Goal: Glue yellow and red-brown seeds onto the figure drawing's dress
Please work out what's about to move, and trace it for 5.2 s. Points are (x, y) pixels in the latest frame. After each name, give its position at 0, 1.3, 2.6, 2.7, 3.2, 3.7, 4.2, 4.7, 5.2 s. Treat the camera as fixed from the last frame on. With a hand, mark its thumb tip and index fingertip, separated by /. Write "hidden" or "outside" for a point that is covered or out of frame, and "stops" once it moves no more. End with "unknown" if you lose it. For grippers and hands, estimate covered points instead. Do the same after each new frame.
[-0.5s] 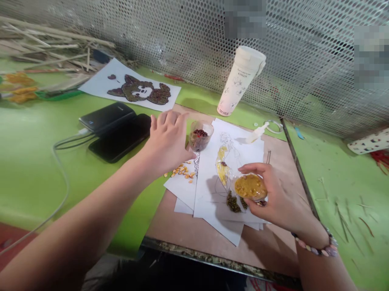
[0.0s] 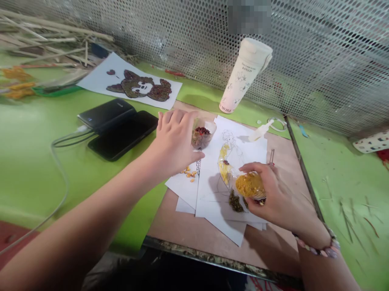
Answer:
left hand: (200, 155)/(198, 118) (202, 154)/(203, 128) (234, 181)/(240, 164) (234, 182)/(240, 164) (233, 181)/(240, 165) (234, 180)/(239, 166) stops

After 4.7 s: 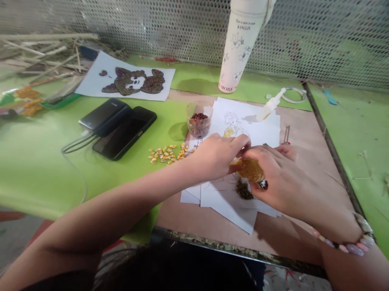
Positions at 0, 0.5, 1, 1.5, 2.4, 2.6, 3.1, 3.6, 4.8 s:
clear plastic cup of red-brown seeds: (198, 120) (198, 120) (198, 120) (198, 120) (198, 120) (198, 119) (199, 116) (194, 108) (193, 111)
clear plastic cup of yellow seeds: (250, 168) (252, 169) (250, 170) (250, 170) (273, 158) (313, 136) (325, 161) hidden hidden
left hand: (240, 166)/(242, 151) (239, 168)/(243, 152) (235, 159)/(243, 146) (234, 154)/(241, 142) (231, 143)/(238, 138) (219, 140)/(221, 134) (204, 130)/(192, 95) (200, 119)/(185, 81) (167, 115)/(162, 131)
right hand: (259, 175)/(242, 160) (259, 176)/(244, 164) (262, 176)/(244, 162) (262, 175)/(244, 163) (268, 170)/(284, 135) (321, 149)/(376, 109) (321, 166)/(358, 143) (287, 105)/(294, 101) (288, 116)/(300, 106)

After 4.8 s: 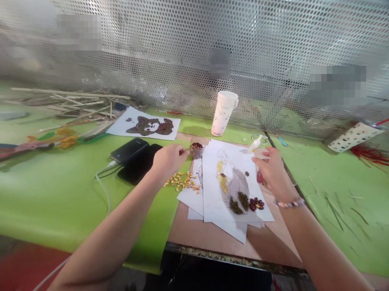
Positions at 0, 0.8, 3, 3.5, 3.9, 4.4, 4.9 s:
figure drawing sheet with glued seeds: (233, 183) (233, 183) (230, 184) (232, 182) (236, 177) (236, 167) (233, 169)
left hand: (186, 152)/(181, 161) (205, 169)/(204, 161) (206, 176)/(211, 164) (208, 175)/(215, 161) (213, 174)/(216, 158) (215, 167)/(219, 153) (212, 167)/(218, 152)
right hand: (253, 153)/(258, 148) (283, 205)/(281, 198) (263, 188)/(262, 185) (252, 183)/(249, 173) (261, 174)/(255, 163) (261, 164)/(255, 156) (248, 158)/(249, 157)

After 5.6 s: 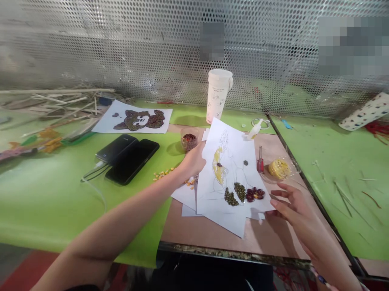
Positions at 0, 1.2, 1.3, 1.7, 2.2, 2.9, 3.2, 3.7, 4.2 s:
figure drawing sheet with glued seeds: (230, 172) (232, 175) (232, 175) (235, 176) (233, 173) (232, 169) (234, 164) (238, 159) (239, 154)
left hand: (201, 163)/(210, 146) (208, 168)/(206, 152) (209, 169)/(206, 152) (210, 172)/(210, 152) (209, 169)/(213, 147) (209, 167)/(215, 147) (209, 163)/(211, 147) (215, 154)/(214, 146) (195, 124)/(223, 125)
right hand: (268, 195)/(276, 185) (258, 189)/(260, 175) (258, 188)/(259, 174) (266, 190)/(263, 173) unknown

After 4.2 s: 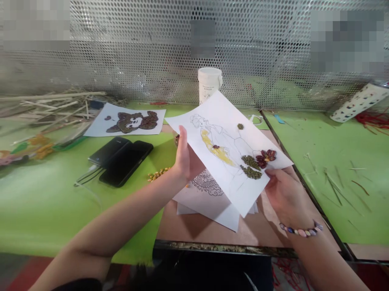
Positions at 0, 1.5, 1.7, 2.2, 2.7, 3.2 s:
left hand: (182, 123)/(212, 123) (221, 139)/(212, 123) (228, 147)/(219, 127) (224, 147)/(214, 132) (218, 139)/(215, 135) (204, 113)/(216, 126)
right hand: (266, 167)/(269, 154) (262, 141)/(249, 139) (276, 134)/(257, 130) (263, 138)/(250, 139) (250, 150)/(244, 147) (254, 157)/(252, 147)

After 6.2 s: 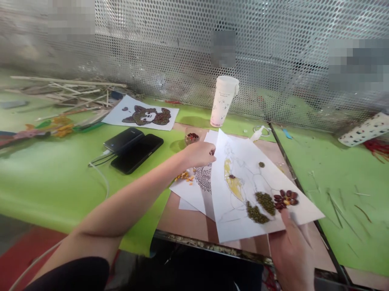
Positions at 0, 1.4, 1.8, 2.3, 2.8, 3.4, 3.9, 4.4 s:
figure drawing sheet with glued seeds: (247, 184) (231, 172) stops
left hand: (215, 159)/(207, 159) (196, 173)/(195, 176) (192, 173)/(190, 177) (192, 174)/(190, 178) (193, 174)/(191, 178) (190, 170)/(191, 174) (195, 173)/(193, 177) (199, 173)/(194, 179)

